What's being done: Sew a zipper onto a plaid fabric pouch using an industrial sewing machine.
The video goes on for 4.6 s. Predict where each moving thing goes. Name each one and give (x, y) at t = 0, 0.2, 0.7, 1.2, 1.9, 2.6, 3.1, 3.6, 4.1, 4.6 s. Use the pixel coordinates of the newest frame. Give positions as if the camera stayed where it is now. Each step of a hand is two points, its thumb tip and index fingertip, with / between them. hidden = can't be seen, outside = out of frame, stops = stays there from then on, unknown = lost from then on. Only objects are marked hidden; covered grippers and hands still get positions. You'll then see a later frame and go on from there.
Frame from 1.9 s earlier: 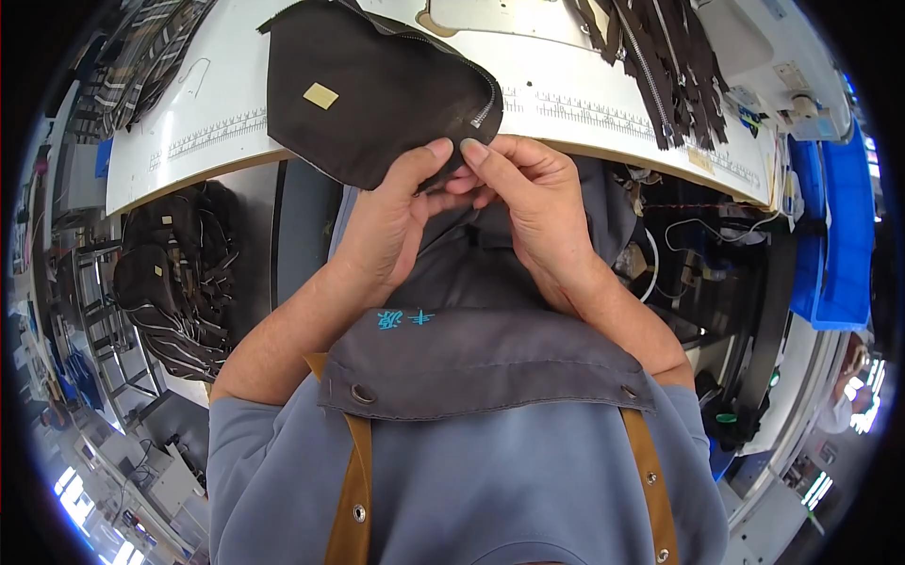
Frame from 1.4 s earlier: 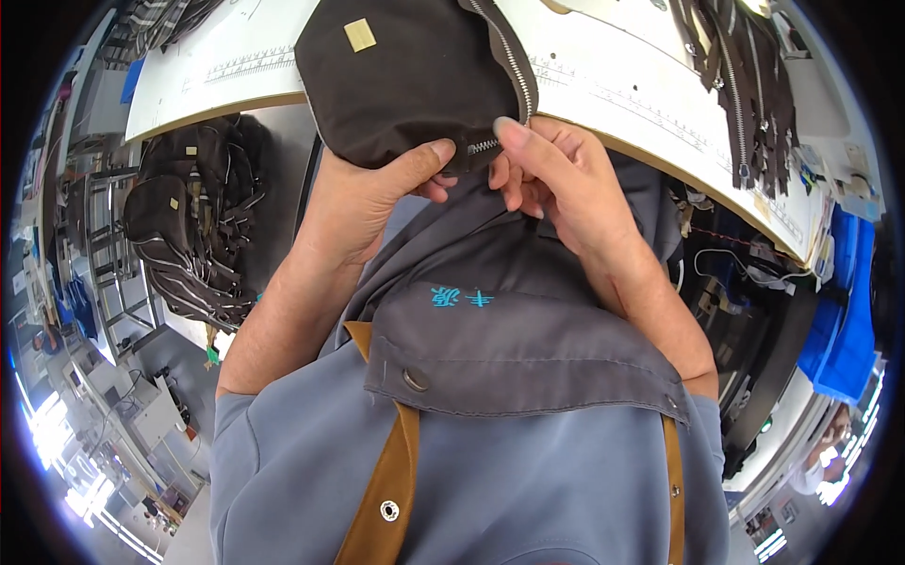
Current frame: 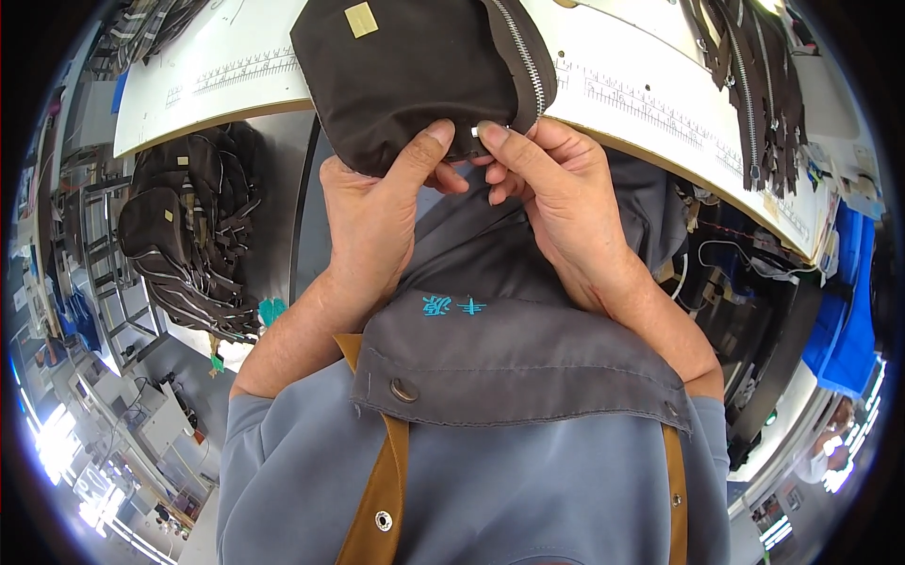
dark brown zippered pouch panel with yellow sticker: (417, 73) (418, 73) (419, 70) (421, 70) (437, 58) (446, 2) outside stops
left hand: (442, 132)/(449, 118) (444, 132)/(451, 119) (457, 136)/(452, 119) (455, 133)/(460, 119) (486, 115)/(474, 92) (465, 56)/(463, 47) (440, 45)/(504, 19) (422, 31)/(506, 5) (479, 26)/(518, 9) (466, 26)/(501, 10)
right hand: (489, 128)/(483, 156) (492, 127)/(482, 150) (497, 119)/(486, 147) (486, 134)/(495, 164) (532, 115)/(522, 162) (554, 81)/(557, 69) (575, 72)/(546, 44) (578, 74)/(548, 40) (574, 74)/(547, 40) (564, 71)/(548, 42)

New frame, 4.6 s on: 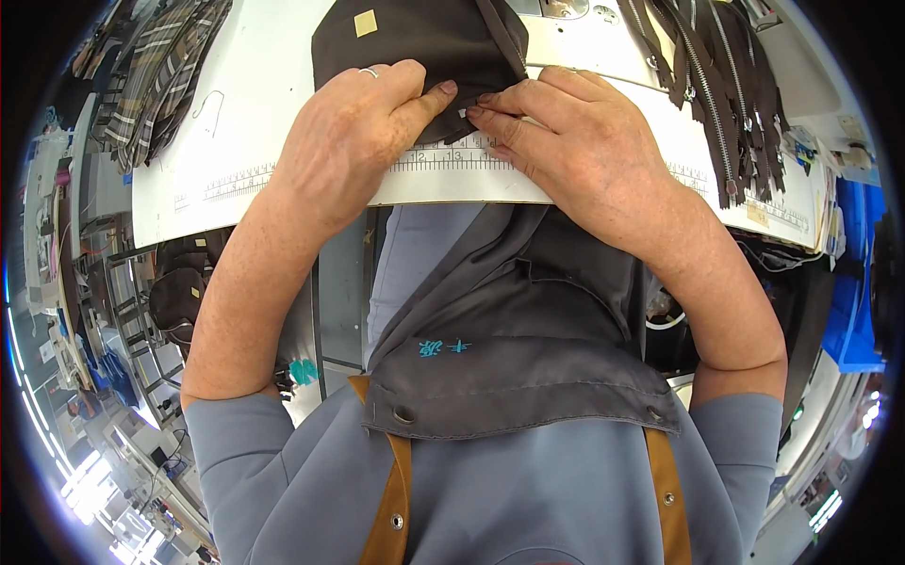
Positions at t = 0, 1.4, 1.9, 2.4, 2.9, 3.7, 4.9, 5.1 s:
dark brown zippered pouch panel with yellow sticker: (419, 47) (414, 51) (419, 45) (413, 47) (410, 47) (410, 45) (348, 48) (327, 62)
left hand: (412, 116)/(441, 90) (407, 136)/(436, 108) (431, 143)/(443, 120) (425, 141)/(449, 124) (434, 146)/(448, 125) (434, 150)/(447, 126) (452, 163)/(453, 136) (473, 171)/(449, 146)
right hand: (510, 142)/(488, 116) (493, 162)/(498, 127) (486, 165)/(496, 129) (490, 168)/(490, 123) (495, 166)/(488, 117) (498, 168)/(484, 119) (511, 153)/(476, 106) (517, 150)/(477, 104)

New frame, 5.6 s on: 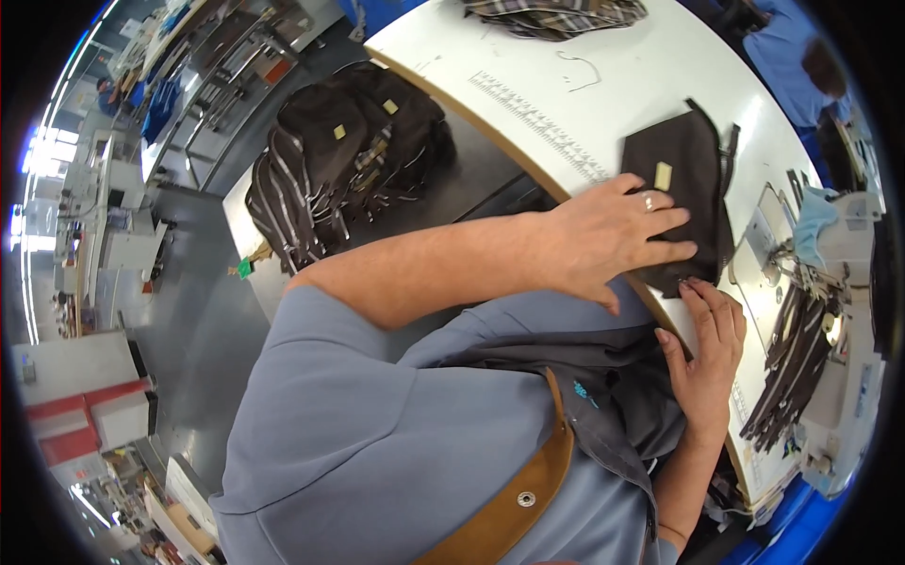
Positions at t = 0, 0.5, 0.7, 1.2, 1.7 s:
dark brown zippered pouch panel with yellow sticker: (679, 195) (657, 271) (634, 282) (338, 96) (383, 139)
left hand: (625, 310)/(701, 251) (676, 237)/(694, 211) (657, 231)/(659, 209) (299, 104)/(300, 101) (548, 116)/(561, 91)
right hand: (663, 332)/(688, 284) (681, 347)/(691, 329) (695, 347)/(711, 325) (703, 339)/(715, 321) (760, 375)/(771, 374)

